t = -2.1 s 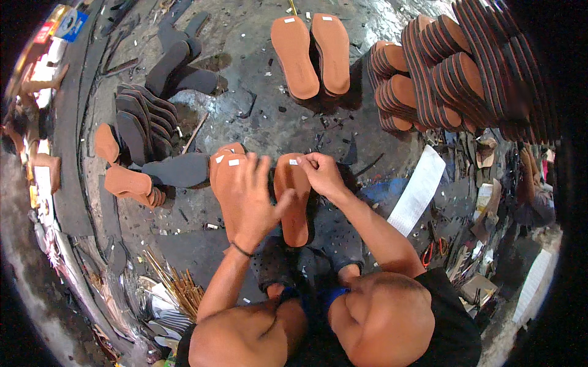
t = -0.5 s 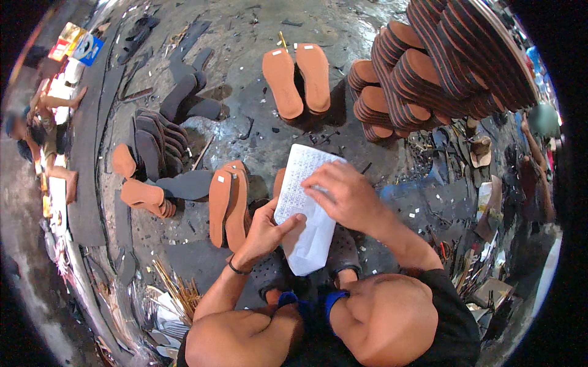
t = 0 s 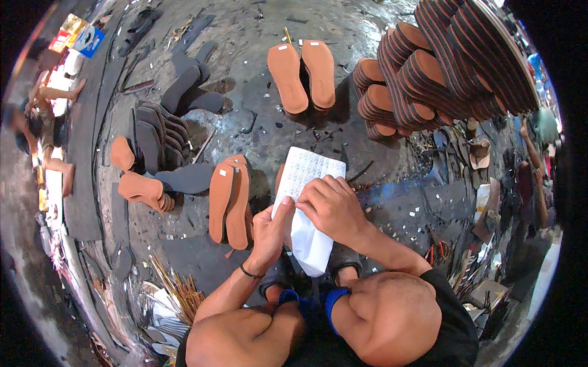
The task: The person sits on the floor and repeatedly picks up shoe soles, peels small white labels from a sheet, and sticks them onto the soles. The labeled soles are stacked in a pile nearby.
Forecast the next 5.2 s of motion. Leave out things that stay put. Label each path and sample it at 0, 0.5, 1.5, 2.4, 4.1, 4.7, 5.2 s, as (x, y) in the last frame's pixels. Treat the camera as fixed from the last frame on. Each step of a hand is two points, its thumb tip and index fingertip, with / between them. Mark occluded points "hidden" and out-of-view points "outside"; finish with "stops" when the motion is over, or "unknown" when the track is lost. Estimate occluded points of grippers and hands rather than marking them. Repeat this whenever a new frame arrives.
white label sheet: (310, 209) (312, 207) (372, 201) stops
stack of brown soles: (230, 201) (230, 201) (230, 201) (259, 162) (297, 52) (302, 53) (302, 53)
left hand: (286, 202)/(295, 204) (294, 192)/(309, 204) (285, 200)/(260, 170) (234, 180)/(218, 158) (263, 60)/(258, 59) (226, 102)/(191, 83) (160, 131)/(135, 122)
right hand: (302, 207)/(308, 202) (312, 189)/(314, 166) (300, 169)/(312, 159) (263, 192)/(278, 145) (330, 44)/(337, 53) (350, 117)/(360, 110) (312, 175)/(326, 152)

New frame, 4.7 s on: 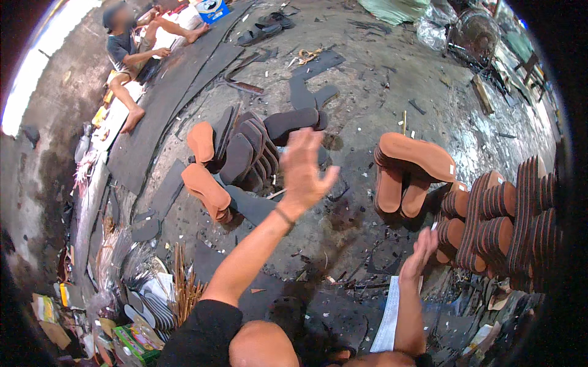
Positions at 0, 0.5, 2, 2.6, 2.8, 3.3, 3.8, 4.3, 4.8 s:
white label sheet: (389, 317) (389, 317) (389, 317) (389, 317) (401, 317) (385, 303) (344, 308) (348, 299) (359, 289)
stack of brown soles: (207, 191) (207, 191) (335, 289) (334, 297) (333, 292) (323, 318) stops
left hand: (330, 167)/(309, 132) (249, 149)/(230, 127) (338, 297)/(321, 265) (350, 295)/(348, 258) (341, 288)/(340, 253) (355, 287)/(356, 262) (345, 287)/(347, 290) (337, 282)/(341, 290) (340, 287)/(344, 286)
right hand: (421, 233)/(430, 227) (367, 269)/(387, 254) (368, 264)/(363, 263) (353, 257)/(368, 256) (392, 271)/(402, 269) (388, 295)/(390, 286) (358, 294)/(360, 288) (349, 293)/(350, 277) (353, 296)/(356, 277)

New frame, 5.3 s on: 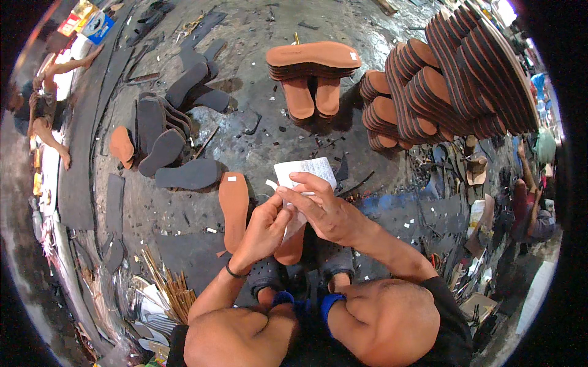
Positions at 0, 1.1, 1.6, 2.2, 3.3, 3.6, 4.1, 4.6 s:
white label sheet: (301, 183) (361, 227) stops
stack of brown soles: (290, 243) (290, 218) (290, 219) (290, 219) (290, 219) (290, 219) (228, 209) (265, 170)
left hand: (291, 206)/(298, 198) (301, 217)/(276, 181) (306, 216)/(287, 181) (267, 209)/(246, 173) (302, 220)/(287, 186) (307, 223)/(294, 186) (230, 204)/(221, 202) (243, 179)/(219, 153)
right hand: (302, 208)/(284, 188) (312, 175)/(325, 164) (296, 180)/(311, 171) (303, 180)/(312, 178) (294, 185)/(298, 189) (313, 180)/(318, 183) (233, 221)/(237, 203) (280, 195)/(291, 153)

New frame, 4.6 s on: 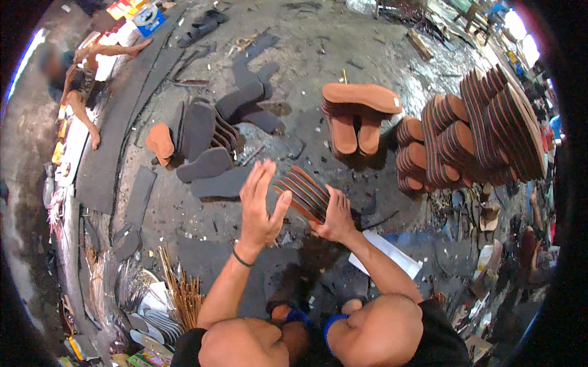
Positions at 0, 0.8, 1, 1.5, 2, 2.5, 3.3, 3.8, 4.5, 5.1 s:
white label sheet: (388, 257) (388, 257) (388, 257) (388, 257) (388, 257) (388, 257) (388, 257) (388, 257) (378, 246) (341, 220)
stack of brown soles: (305, 195) (352, 166) (358, 138) (361, 123) stops
stack of gray-backed brown soles: (221, 184) (221, 184) (221, 184) (221, 184) (221, 184) (228, 192) (307, 198) (292, 188) (330, 216) (330, 216)
dark gray sole: (204, 165) (204, 165) (204, 165) (204, 165) (207, 169) (211, 189) hidden hidden hidden hidden
left hand: (290, 199)/(271, 171) (318, 194)/(312, 174) (326, 138)/(323, 132) (314, 152)/(292, 130) (209, 178)/(204, 157) (235, 194)/(234, 170) (213, 143)/(189, 128) (313, 208)/(279, 189) (303, 217)/(289, 198) (317, 239)/(315, 229)
right hand: (313, 220)/(329, 183) (363, 169)/(359, 160) (385, 145)/(380, 146) (384, 165)/(379, 165) (339, 210)/(343, 204) (334, 225)/(342, 213) (323, 222)/(338, 199) (297, 241)/(312, 207) (389, 237)/(391, 232) (334, 238)/(336, 229)

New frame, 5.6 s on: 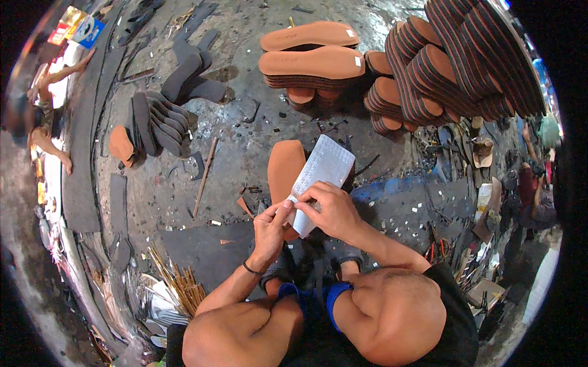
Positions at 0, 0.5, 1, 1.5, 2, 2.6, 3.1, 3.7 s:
white label sheet: (320, 179) (321, 176) (288, 162) (293, 158) (298, 154) (302, 151) (357, 205) (357, 205)
left hand: (285, 204)/(292, 203) (283, 196)/(294, 201) (271, 186)/(284, 182) (268, 188)/(283, 190) (277, 190)/(282, 186) (302, 201)/(310, 205) (300, 187)/(281, 159) (280, 177)/(250, 146)
right hand: (301, 205)/(305, 201) (299, 194)/(296, 172) (290, 180)/(286, 151) (294, 185)/(287, 158) (293, 199)/(283, 171) (313, 199)/(307, 167) (297, 144)/(308, 128) (309, 143)/(320, 135)

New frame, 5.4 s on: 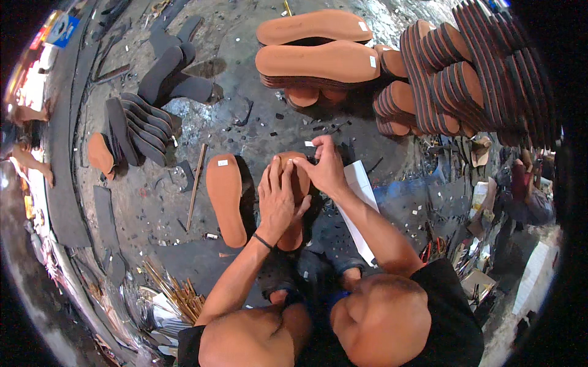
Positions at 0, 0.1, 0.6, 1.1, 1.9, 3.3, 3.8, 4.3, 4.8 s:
white label sheet: (359, 211) (359, 211) (359, 211) (361, 206) (299, 207) (372, 215) stops
stack of gray-backed brown soles: (292, 202) (293, 197) (292, 195) (292, 195) (292, 195) (292, 195) (292, 195) (292, 195) (243, 200)
left hand: (307, 198)/(290, 163) (304, 194)/(285, 158) (301, 193)/(282, 157) (274, 193)/(240, 160) (297, 215)/(293, 196) (295, 197)/(279, 182) (294, 199)/(277, 180) (303, 189)/(286, 157) (256, 188)/(218, 168)
right hand: (302, 154)/(317, 141) (306, 150)/(315, 147) (298, 154)/(302, 160) (359, 179)/(367, 167) (304, 205)/(300, 193) (309, 199)/(308, 197) (299, 182)/(305, 166) (292, 154)/(305, 140) (271, 180)/(284, 159)

